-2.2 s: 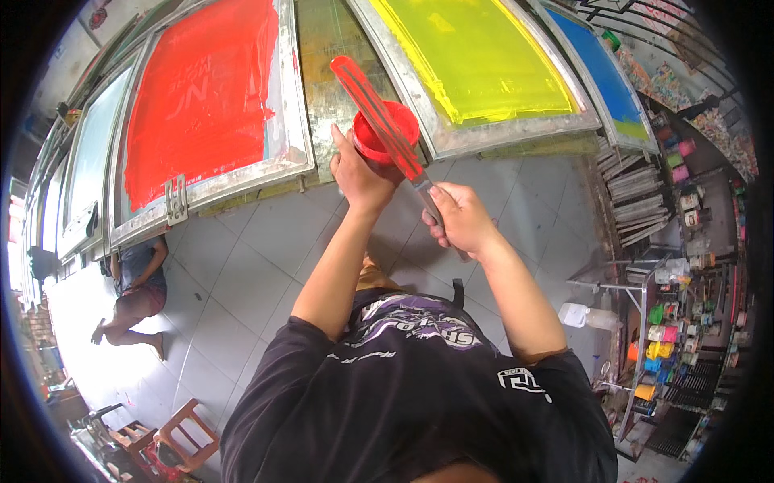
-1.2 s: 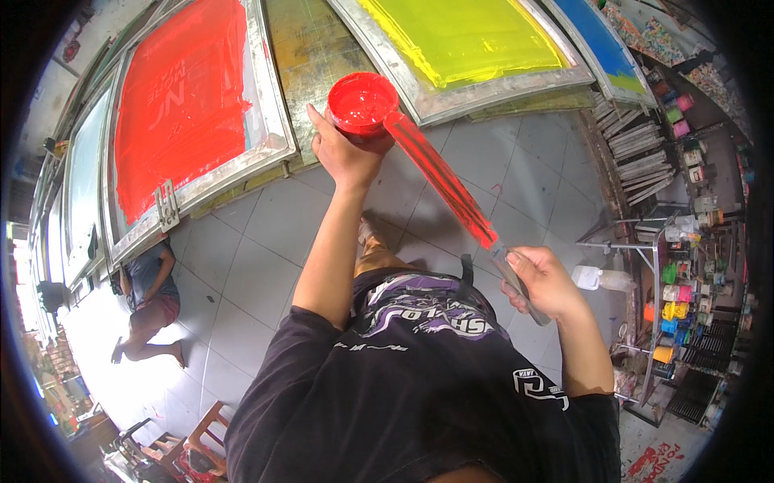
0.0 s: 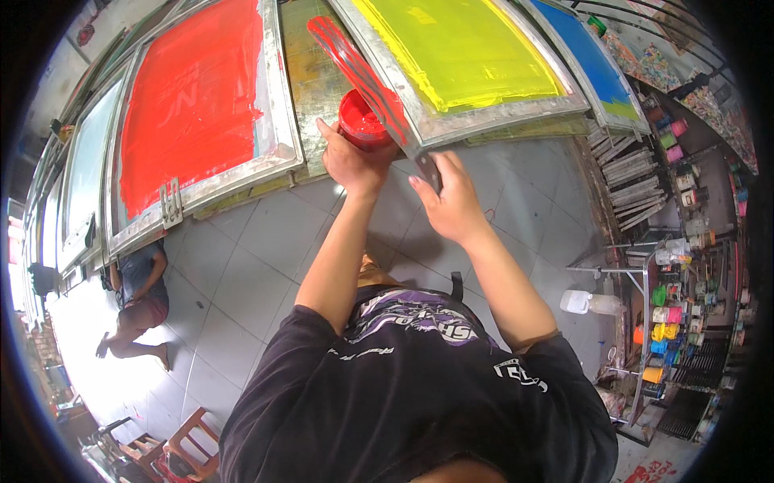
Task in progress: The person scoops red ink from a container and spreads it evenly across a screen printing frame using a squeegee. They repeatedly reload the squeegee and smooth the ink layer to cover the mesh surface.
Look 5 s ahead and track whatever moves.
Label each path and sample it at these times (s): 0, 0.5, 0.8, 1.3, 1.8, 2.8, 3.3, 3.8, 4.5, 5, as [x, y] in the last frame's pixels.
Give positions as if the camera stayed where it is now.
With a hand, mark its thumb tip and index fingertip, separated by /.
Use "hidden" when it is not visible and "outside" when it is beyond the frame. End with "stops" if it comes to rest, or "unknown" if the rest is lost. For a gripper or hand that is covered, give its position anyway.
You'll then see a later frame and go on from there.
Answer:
long metal ink spatula: [381, 104] [381, 102] [394, 120] [429, 167] [453, 187] [501, 189] [498, 151] [340, 167] [229, 58] [248, 8]
left hand: [395, 139]/[321, 119] [396, 143]/[320, 122] [397, 141]/[319, 120] [394, 141]/[318, 118] [389, 144]/[316, 119] [396, 144]/[315, 123] [358, 205]/[284, 185] [192, 264]/[153, 279] [116, 214]/[99, 225] [123, 219]/[103, 226]
right hand: [414, 180]/[428, 158] [407, 162]/[423, 156] [430, 194]/[441, 183] [486, 241]/[487, 226] [518, 260]/[520, 243] [532, 273]/[544, 255] [477, 235]/[481, 224] [392, 227]/[389, 201] [238, 91]/[248, 77] [254, 20]/[265, 7]

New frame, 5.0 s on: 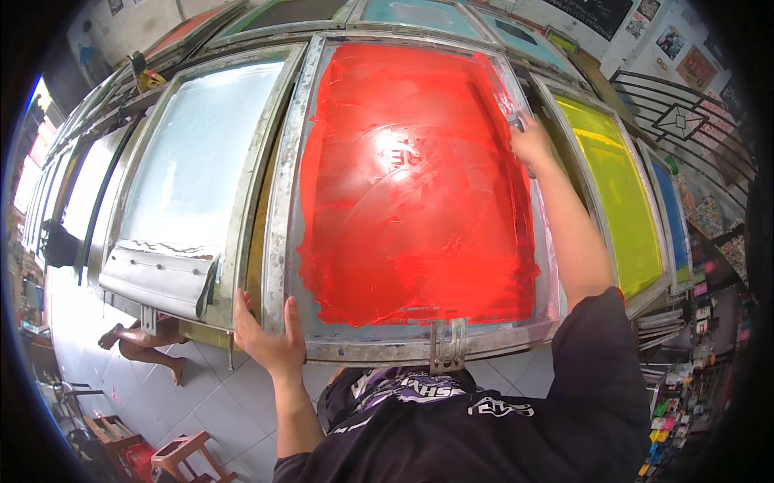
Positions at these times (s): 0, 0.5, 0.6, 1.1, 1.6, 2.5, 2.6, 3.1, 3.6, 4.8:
long metal ink spatula: [503, 101] [414, 69] [406, 62] [384, 71] [387, 83] [387, 114] [386, 118] [389, 168] [391, 233] [490, 240]
right hand: [511, 126]/[517, 113] [435, 86]/[434, 70] [427, 78]/[426, 63] [414, 83]/[406, 69] [428, 96]/[414, 80] [437, 127]/[419, 107] [438, 131]/[418, 110] [451, 175]/[427, 157] [458, 229]/[427, 214] [568, 266]/[537, 241]

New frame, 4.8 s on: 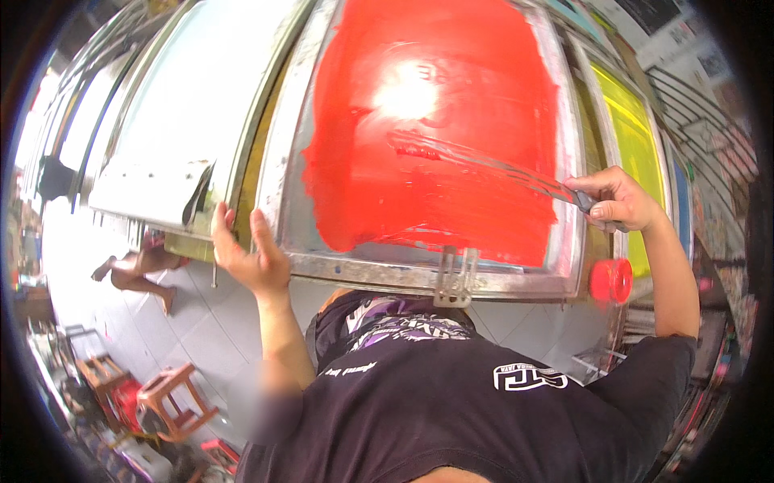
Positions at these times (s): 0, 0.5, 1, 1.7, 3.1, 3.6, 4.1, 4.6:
long metal ink spatula: [514, 173] [640, 265] [632, 326] [632, 339] [614, 313] [608, 312] [604, 311] [607, 346]
left hand: [254, 212]/[222, 203] [399, 274]/[358, 238] [586, 292]/[581, 235] [595, 291]/[591, 227] [593, 292]/[584, 243] stops
right hand: [593, 216]/[563, 185] [646, 328]/[636, 308] [608, 375]/[607, 358] [608, 385]/[604, 369] [598, 361]/[603, 338] [596, 356]/[616, 339] [596, 351]/[611, 335] [604, 386]/[621, 366]

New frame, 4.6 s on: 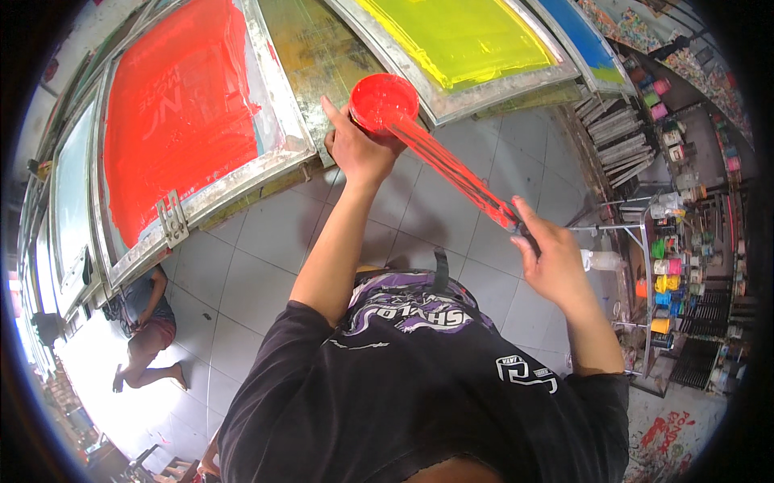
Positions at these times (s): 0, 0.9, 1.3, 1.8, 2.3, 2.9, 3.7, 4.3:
long metal ink spatula: [466, 182] [466, 149] [491, 145] [470, 174] [472, 167] [482, 182] [475, 189] [474, 176]
right hand: [516, 242]/[517, 198] [492, 211]/[510, 177] [507, 208]/[534, 180] [489, 230]/[516, 201] [493, 219]/[522, 183] [508, 238]/[531, 196] [494, 248]/[527, 209] [503, 239]/[535, 195]

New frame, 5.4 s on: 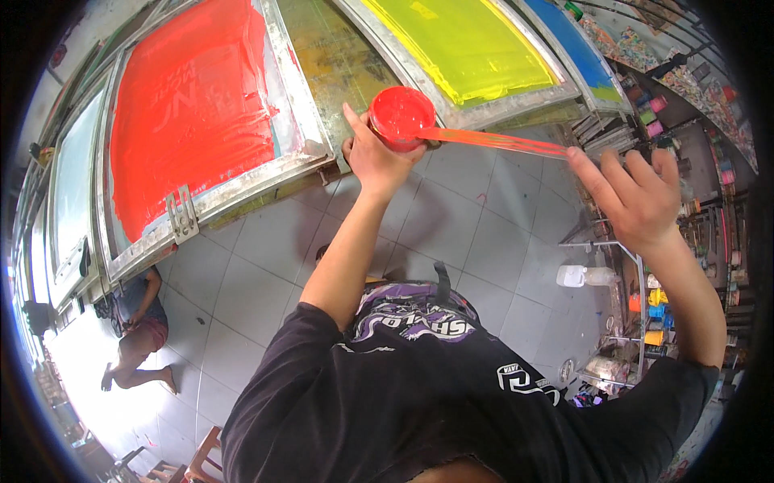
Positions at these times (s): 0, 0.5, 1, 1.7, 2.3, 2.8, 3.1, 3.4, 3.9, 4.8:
long metal ink spatula: [532, 147] [476, 136] [526, 186] [394, 158] [268, 132] [160, 155] [157, 145] [168, 143] [172, 154] [172, 151]
left hand: [422, 147]/[345, 105] [421, 145]/[345, 105] [418, 150]/[328, 119] [316, 285]/[159, 261] [132, 323]/[170, 168] [130, 260]/[179, 140] [125, 260]/[200, 128] [132, 261]/[213, 123] [146, 264]/[224, 126] [149, 273]/[227, 130]
right hand: [604, 179]/[577, 144] [520, 187]/[541, 138] [528, 245]/[560, 217] [427, 221]/[442, 170] [310, 213]/[326, 142] [214, 205]/[209, 138] [212, 194]/[209, 125] [225, 188]/[219, 121] [235, 197]/[218, 129] [233, 193]/[220, 119]

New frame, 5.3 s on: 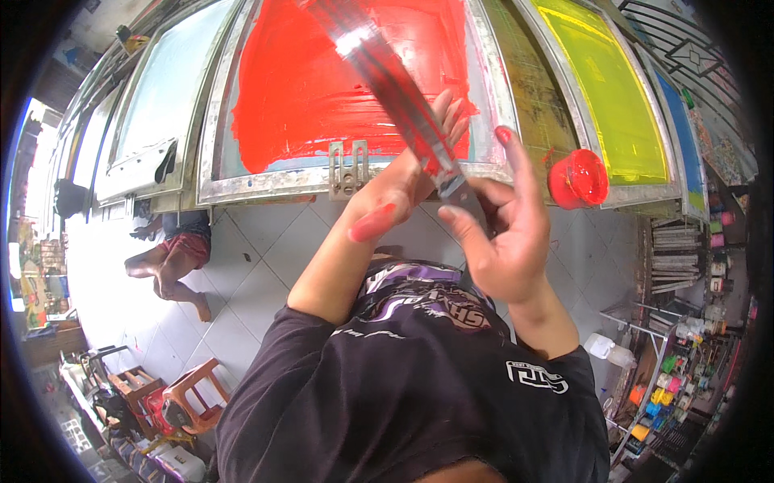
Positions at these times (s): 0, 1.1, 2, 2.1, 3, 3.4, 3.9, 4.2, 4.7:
long metal ink spatula: [408, 111] [362, 162] [360, 157] [357, 170] [382, 121] [468, 103] [464, 114] [495, 104] [576, 130]
left hand: [359, 227]/[446, 91] [385, 244]/[425, 78] [388, 261]/[445, 95] [388, 272]/[448, 100] [373, 265]/[422, 74] [398, 268]/[423, 68] [439, 263]/[476, 132] [465, 193]/[475, 95] [496, 192]/[503, 154]
right hand: [448, 209]/[501, 128] [431, 243]/[463, 143] [437, 236]/[469, 134] [436, 241]/[463, 137] [440, 227]/[482, 135] [479, 190]/[524, 129] [478, 205]/[530, 137] [500, 197]/[546, 142] [549, 191]/[580, 153]

